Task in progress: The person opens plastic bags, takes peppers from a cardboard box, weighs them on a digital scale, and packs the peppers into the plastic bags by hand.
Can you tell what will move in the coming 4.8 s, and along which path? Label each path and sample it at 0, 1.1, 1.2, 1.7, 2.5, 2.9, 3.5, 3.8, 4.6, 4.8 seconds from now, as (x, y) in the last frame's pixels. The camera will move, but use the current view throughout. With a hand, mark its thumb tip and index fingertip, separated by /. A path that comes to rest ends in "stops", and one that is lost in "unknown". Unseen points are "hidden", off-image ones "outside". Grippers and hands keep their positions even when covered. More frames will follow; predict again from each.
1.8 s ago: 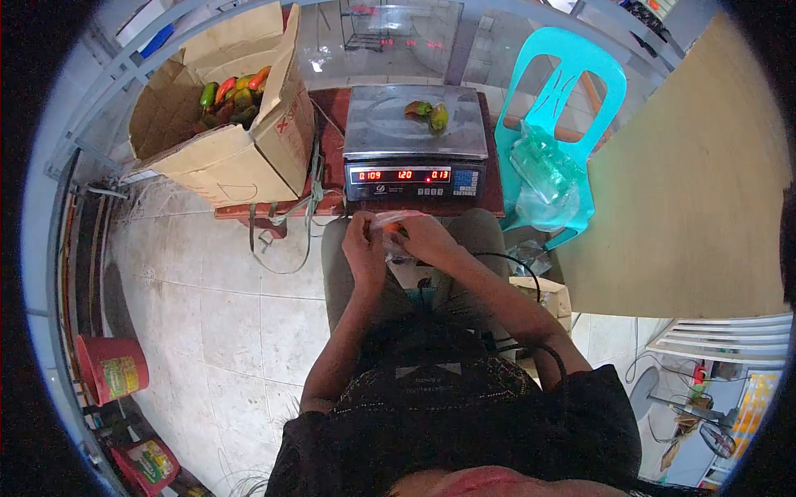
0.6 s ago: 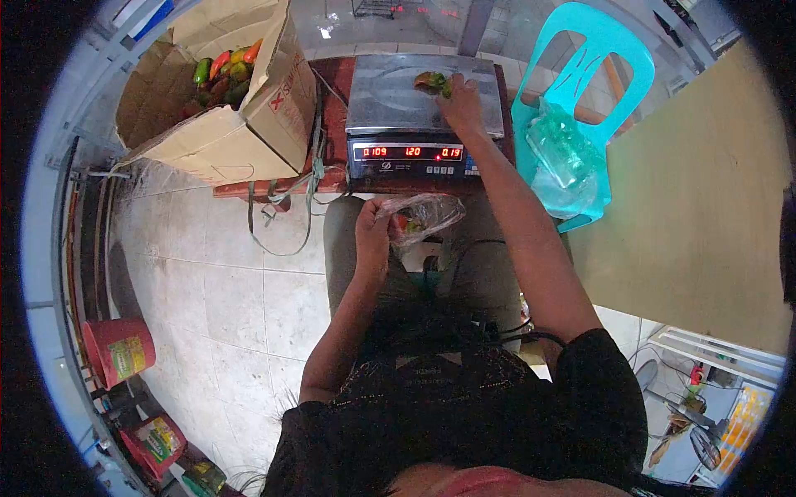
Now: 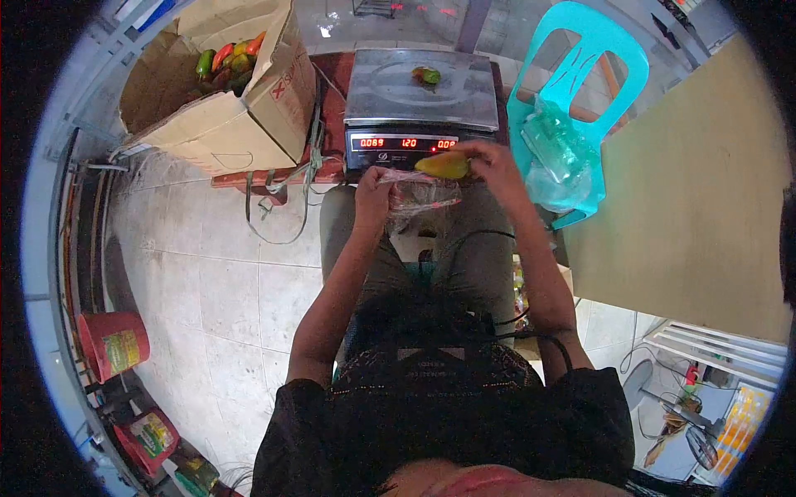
clear plastic bag: (419, 199) (402, 199) (402, 199) (412, 203) (406, 196) (393, 191) (415, 177) (400, 164) (385, 139) (425, 144)
yellow-green pepper: (443, 165) (389, 203) (386, 202) hidden hidden (386, 216) (412, 205) (408, 204) (402, 220) (405, 217)
green and reddish-brown pepper: (427, 76) (419, 75) (419, 75) (429, 82) hidden hidden hidden hidden (408, 165) (423, 169)
orange-red pepper: hidden (397, 192) (395, 192) (403, 197) hidden hidden hidden hidden (434, 176) (430, 180)
left hand: (392, 178)/(394, 177) (377, 186)/(379, 187) (375, 187)/(378, 187) (388, 185)/(390, 182) (396, 185)/(395, 186) (370, 165)/(372, 165) (392, 152)/(390, 135) (427, 170)/(418, 139) (385, 114)/(408, 121) (405, 134)/(419, 128)
right hand: (472, 166)/(457, 148) (428, 81)/(419, 65) (427, 83)/(416, 67) (442, 84)/(433, 76) (402, 205)/(400, 198) (412, 189)/(411, 166) (431, 149)/(431, 138) (408, 134)/(406, 121) (458, 124)/(422, 138) (449, 136)/(419, 137)

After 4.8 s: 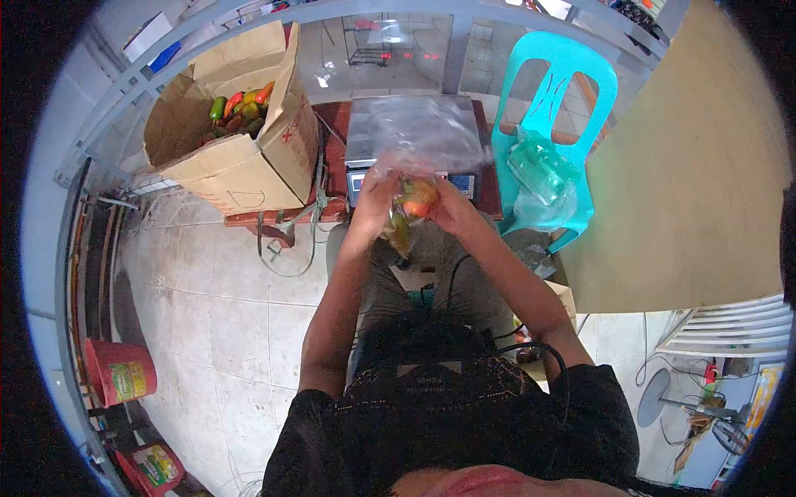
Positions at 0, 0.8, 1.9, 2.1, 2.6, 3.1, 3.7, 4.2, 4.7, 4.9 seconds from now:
clear plastic bag: (413, 174) (402, 178) (401, 189) (402, 191) (399, 197) (397, 194) (397, 196) (414, 181) (408, 192) (418, 184)
yellow-green pepper: (398, 234) (385, 238) (386, 232) (392, 242) (372, 227) (375, 241) (385, 250) (386, 219) (392, 243) (388, 225)
green and reddish-brown pepper: (412, 194) (410, 206) (410, 217) (416, 219) (405, 229) hidden hidden hidden hidden hidden
orange-red pepper: (419, 205) (403, 218) (401, 210) hidden hidden hidden hidden hidden hidden hidden
left hand: (394, 166)/(406, 161) (393, 159)/(404, 163) (381, 143)/(383, 155) (377, 137)/(383, 149) (392, 136)/(399, 145) (390, 137)/(397, 145) (386, 133)/(392, 143) (397, 135)/(403, 147) stops
right hand: (433, 166)/(409, 170) (430, 180)/(425, 170) (418, 152)/(412, 147) (415, 160)/(411, 152) (406, 163)/(407, 150) (402, 198)/(400, 189) (379, 206)/(369, 201) (400, 185)/(394, 178) (402, 196)/(391, 188) (402, 200)/(399, 194)

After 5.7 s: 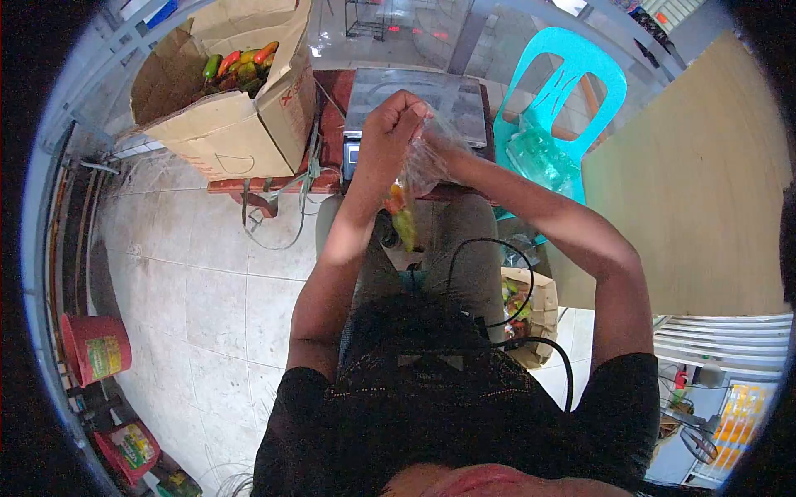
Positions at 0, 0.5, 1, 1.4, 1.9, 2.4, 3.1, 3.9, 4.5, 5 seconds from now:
clear plastic bag: (423, 169) (420, 169) (426, 175) (430, 182) (424, 186) (432, 180) (432, 190) (425, 171) (419, 183) (421, 185)
yellow-green pepper: (404, 227) (398, 226) (403, 225) (413, 223) (398, 234) (395, 214) (396, 237) (387, 217) (381, 225) (386, 224)
orange-red pepper: (397, 195) (408, 199) (418, 203) (418, 210) (419, 220) (423, 210) hidden hidden hidden hidden
left hand: (423, 106)/(428, 119) (423, 108)/(427, 120) (425, 111)/(431, 126) (428, 119)/(431, 131) (427, 118)/(431, 132) (442, 123)/(441, 136) (459, 131)/(455, 143) (435, 113)/(435, 126) (446, 116)/(445, 129) (445, 123)/(444, 137)
right hand: (402, 156)/(395, 152) (395, 160)/(387, 158) (405, 176)/(396, 172) (403, 181)/(395, 174) (407, 170)/(393, 171) (413, 167)/(405, 150) (415, 193)/(403, 182) (396, 181)/(378, 176) (393, 187)/(382, 193) (397, 199)/(389, 197)

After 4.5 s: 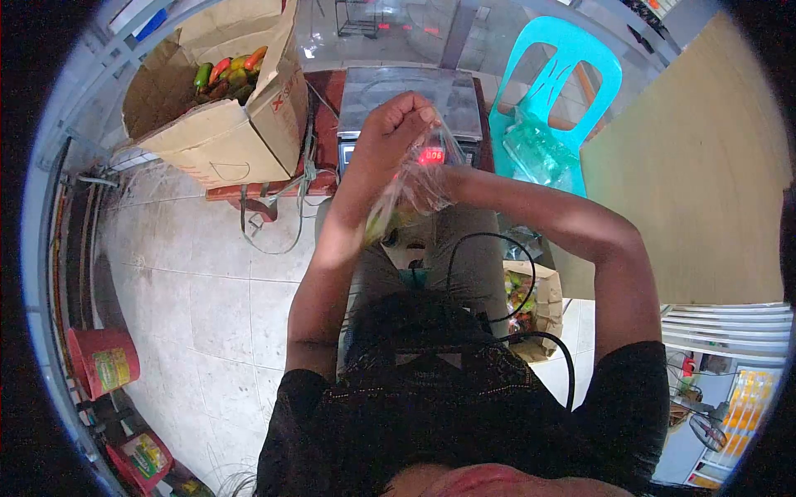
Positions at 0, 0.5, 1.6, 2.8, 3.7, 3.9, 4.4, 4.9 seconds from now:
clear plastic bag: (413, 181) (416, 183) (436, 141) (419, 140) (420, 137) (416, 136) (431, 138) (423, 154)
yellow-green pepper: (377, 226) (382, 225) (461, 188) (404, 191) (400, 195) (402, 198) (408, 202) (402, 216)
orange-red pepper: hidden hidden hidden (424, 186) (417, 187) (420, 191) (426, 195) (418, 211)
left hand: (435, 112)/(436, 126) (435, 121)/(434, 134) (374, 94)/(377, 83) (418, 146)/(422, 160) (409, 151)/(416, 161) (411, 155)/(420, 162) (422, 162)/(427, 166) (414, 181)/(415, 182)
right hand: (388, 187)/(377, 193) (393, 198)/(386, 196) (425, 114)/(434, 99) (415, 96)/(408, 67) (449, 94)/(445, 85) (494, 55)/(491, 49) (472, 102)/(492, 102) (514, 86)/(525, 83)

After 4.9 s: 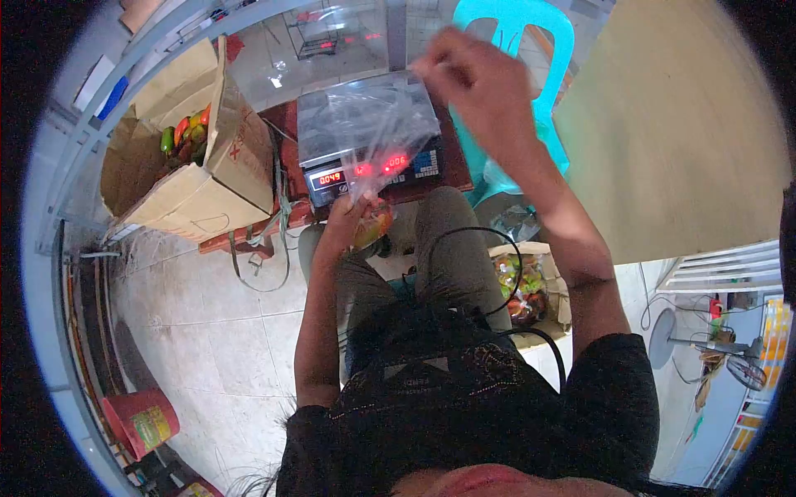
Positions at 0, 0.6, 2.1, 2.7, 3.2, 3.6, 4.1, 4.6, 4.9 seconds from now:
clear plastic bag: (373, 168) (393, 227) (409, 193) (402, 194) (445, 254) (439, 204) (441, 254) (429, 200) (427, 230)
yellow-green pepper: (368, 232) hidden (419, 218) (409, 185) (452, 291) (464, 180) (457, 199) (449, 217) (435, 248)
orange-red pepper: (382, 224) hidden hidden hidden (459, 248) (441, 234) (444, 273) hidden hidden
left hand: (371, 196)/(374, 196) (385, 235)/(390, 221) (393, 163)/(394, 164) (393, 179)/(387, 184) (437, 232)/(437, 219) (408, 186)/(399, 190) (418, 243)/(417, 236) (401, 187)/(394, 187) (406, 217)/(402, 209)
right hand: (411, 82)/(424, 74) (418, 222)/(426, 213) (387, 220)/(380, 212) (417, 212)/(419, 212) (436, 202)/(417, 194) (417, 223)/(398, 241) (444, 211)/(437, 201) (409, 220)/(401, 242) (437, 209)/(436, 200)

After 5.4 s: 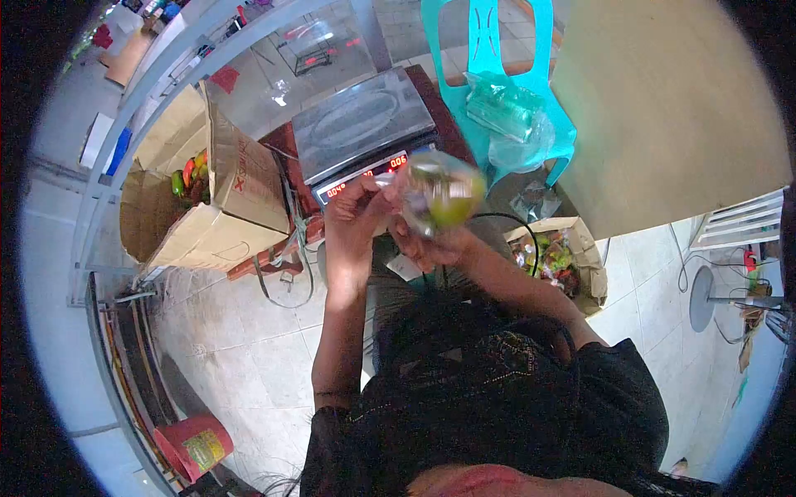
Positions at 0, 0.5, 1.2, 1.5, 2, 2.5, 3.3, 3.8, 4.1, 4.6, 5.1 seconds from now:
clear plastic bag: (437, 194) (420, 235) (383, 195) (405, 188) (413, 172) (409, 179) (417, 198) (416, 194) (412, 199) (413, 217) (411, 236)
yellow-green pepper: (453, 205) (441, 241) (357, 197) hidden hidden hidden (409, 220) hidden hidden hidden hidden
left hand: (395, 192)/(394, 194) (402, 222)/(399, 216) (389, 200)/(387, 200) (399, 204)/(396, 199) (416, 211)/(408, 188) (430, 222)/(409, 189) (423, 208)/(415, 195) (414, 197)/(404, 194) (407, 199)/(400, 194) (409, 213)/(403, 203) (391, 203)/(391, 200)
right hand: (423, 206)/(402, 222) (416, 204)/(420, 195) (402, 215)/(392, 222) (406, 196)/(413, 191) (419, 188)/(425, 183) (421, 190)/(424, 178) (429, 192)/(427, 186) (425, 190)/(426, 178) (421, 196)/(419, 177) (417, 197)/(421, 181) (408, 198)/(406, 196)

